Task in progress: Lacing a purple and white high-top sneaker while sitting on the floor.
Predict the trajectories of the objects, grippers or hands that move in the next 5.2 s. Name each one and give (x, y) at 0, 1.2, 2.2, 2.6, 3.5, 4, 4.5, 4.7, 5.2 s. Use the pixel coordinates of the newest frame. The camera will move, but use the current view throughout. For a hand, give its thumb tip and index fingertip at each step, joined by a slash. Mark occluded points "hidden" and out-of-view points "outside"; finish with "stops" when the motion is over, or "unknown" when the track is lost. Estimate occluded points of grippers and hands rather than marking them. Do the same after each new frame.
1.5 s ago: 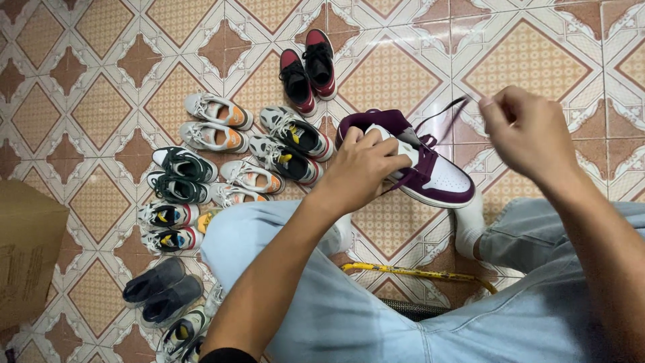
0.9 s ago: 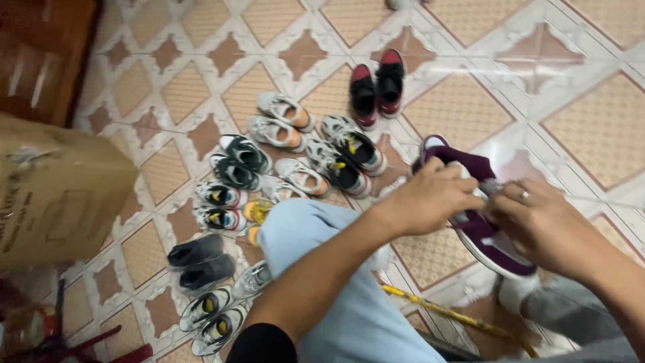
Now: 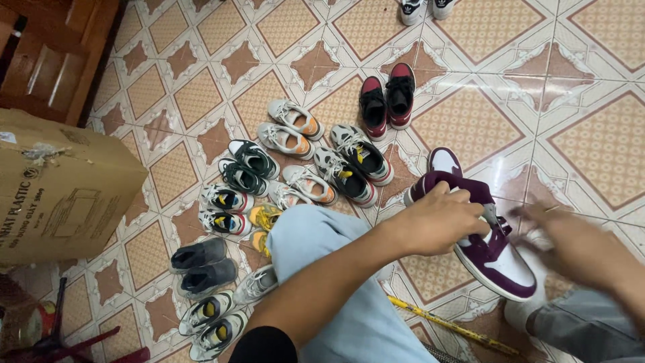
purple and white high-top sneaker: (478, 237) (458, 248) stops
left hand: (457, 231)/(476, 238) (449, 239)/(465, 250) (448, 240)/(465, 252) (447, 240)/(461, 250) stops
right hand: (521, 242)/(519, 207) (486, 266)/(483, 239) (482, 263)/(468, 250) (479, 262)/(467, 248) (480, 265)/(467, 246) stops

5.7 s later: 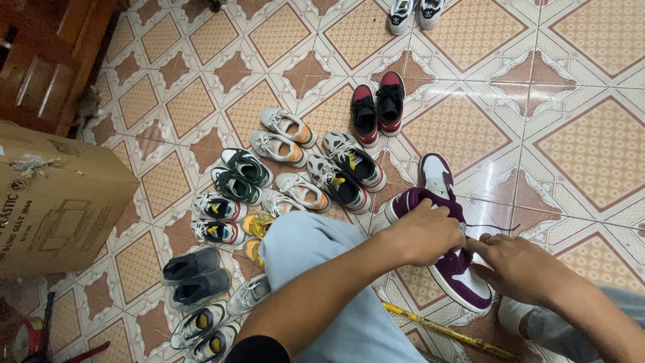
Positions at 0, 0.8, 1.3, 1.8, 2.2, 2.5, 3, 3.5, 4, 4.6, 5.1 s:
purple and white high-top sneaker: (447, 250) (464, 229) (459, 226) (456, 226) (457, 230) (449, 226) (438, 236) (447, 222) (531, 197) (490, 228) (480, 222)
left hand: (438, 242)/(455, 250) (435, 225)/(460, 229) (440, 224)/(459, 229) (437, 226)/(453, 234) (441, 235)/(465, 239) (461, 231)/(468, 229) (465, 260)/(465, 261) (466, 246)/(478, 247) (497, 217)/(501, 180) (467, 206)/(463, 208) (456, 210)/(446, 209)
right hand: (473, 268)/(459, 247) (482, 256)/(483, 249) (488, 254)/(486, 241) (480, 249)/(466, 234) (474, 230)/(486, 234) (472, 227)/(472, 233) (474, 243)/(473, 251) (487, 225)/(492, 231) (550, 220)/(560, 200) (524, 251)/(503, 238) (495, 233)/(501, 240)

